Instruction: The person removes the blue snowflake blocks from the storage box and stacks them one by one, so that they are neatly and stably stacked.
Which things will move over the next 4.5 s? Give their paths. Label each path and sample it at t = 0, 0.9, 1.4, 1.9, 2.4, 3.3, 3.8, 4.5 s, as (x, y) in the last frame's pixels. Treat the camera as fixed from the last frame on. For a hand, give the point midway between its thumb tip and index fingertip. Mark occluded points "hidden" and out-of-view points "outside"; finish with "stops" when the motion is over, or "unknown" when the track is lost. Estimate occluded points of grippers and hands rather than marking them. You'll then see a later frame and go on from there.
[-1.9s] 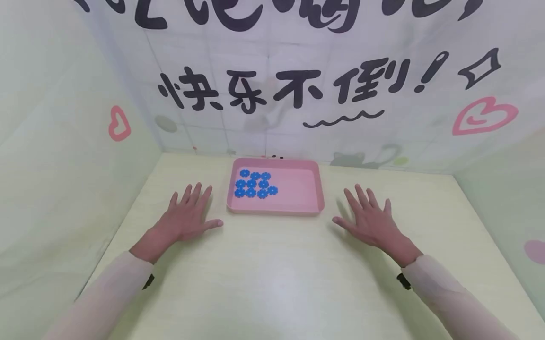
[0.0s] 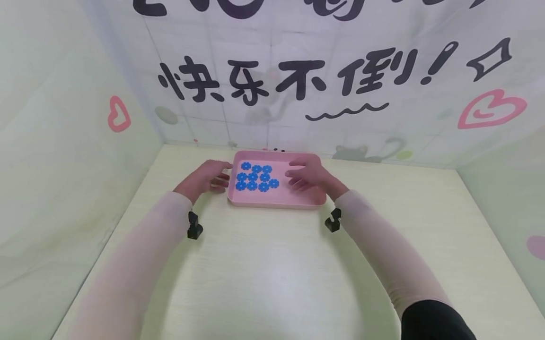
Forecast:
blue snowflake block: (274, 183) (274, 183) (273, 183) (274, 185) (275, 187) (305, 169) (333, 169) (345, 180)
right hand: (288, 169) (274, 181) (273, 183) (275, 185) (276, 184) (308, 167) (337, 166) (349, 177)

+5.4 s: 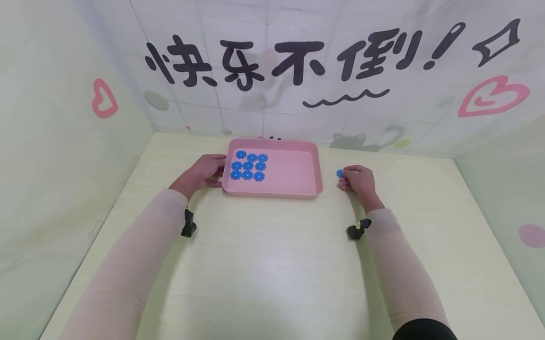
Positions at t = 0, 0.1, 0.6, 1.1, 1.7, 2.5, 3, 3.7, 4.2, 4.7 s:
blue snowflake block: (259, 176) (259, 176) (259, 176) (259, 176) (259, 176) (259, 176) (259, 176) (259, 176) (261, 177) (274, 167)
right hand: (345, 171) (346, 171) (347, 165) (325, 144) (292, 147) (265, 167) (258, 174) (258, 177) (261, 177) (273, 167)

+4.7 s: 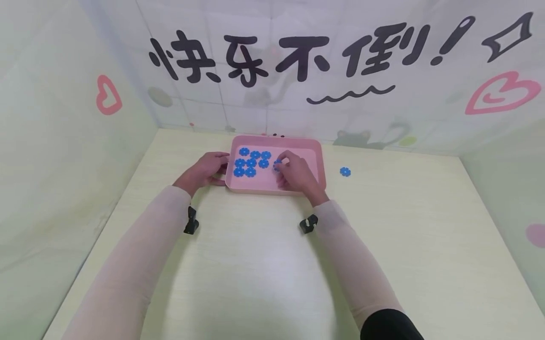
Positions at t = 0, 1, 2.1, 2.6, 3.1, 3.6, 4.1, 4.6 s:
blue snowflake block: (278, 164) (329, 158) (343, 170) stops
right hand: (277, 164) (334, 153) (350, 166) (349, 166) (349, 167) (351, 160) (331, 138) (298, 139)

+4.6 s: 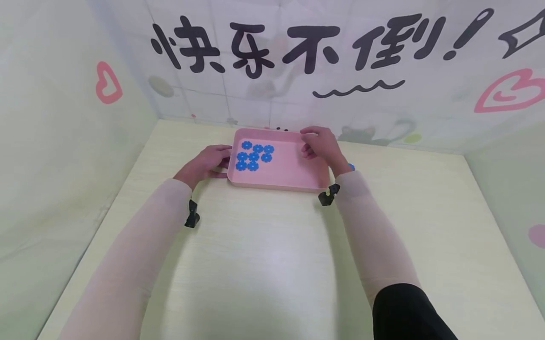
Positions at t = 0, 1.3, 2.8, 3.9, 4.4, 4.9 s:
blue snowflake block: (267, 158) (267, 158) (268, 160) (277, 159) (295, 147) (323, 142)
right hand: (303, 134) (267, 155) (271, 161) (277, 159) (294, 145) (325, 138)

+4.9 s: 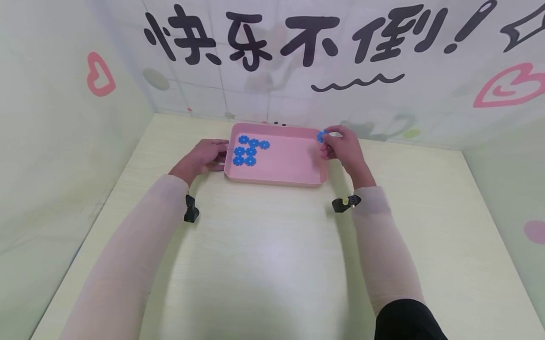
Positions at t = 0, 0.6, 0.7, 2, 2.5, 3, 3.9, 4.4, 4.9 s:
blue snowflake block: (321, 137) (345, 150) (348, 153) (346, 162) stops
right hand: (324, 134) (350, 146) (353, 148) (351, 158) (352, 157) (351, 141) (299, 130) (275, 136) (264, 141)

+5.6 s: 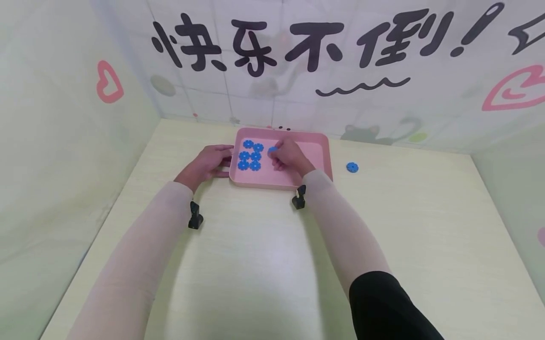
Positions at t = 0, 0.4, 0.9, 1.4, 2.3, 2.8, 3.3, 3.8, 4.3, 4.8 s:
blue snowflake block: (272, 151) (273, 151) (277, 149) (288, 146) (323, 149) (342, 153) (353, 160) (351, 164) stops
right hand: (272, 154) (272, 152) (277, 147) (291, 143) (326, 145) (347, 148) (359, 155) (356, 159) stops

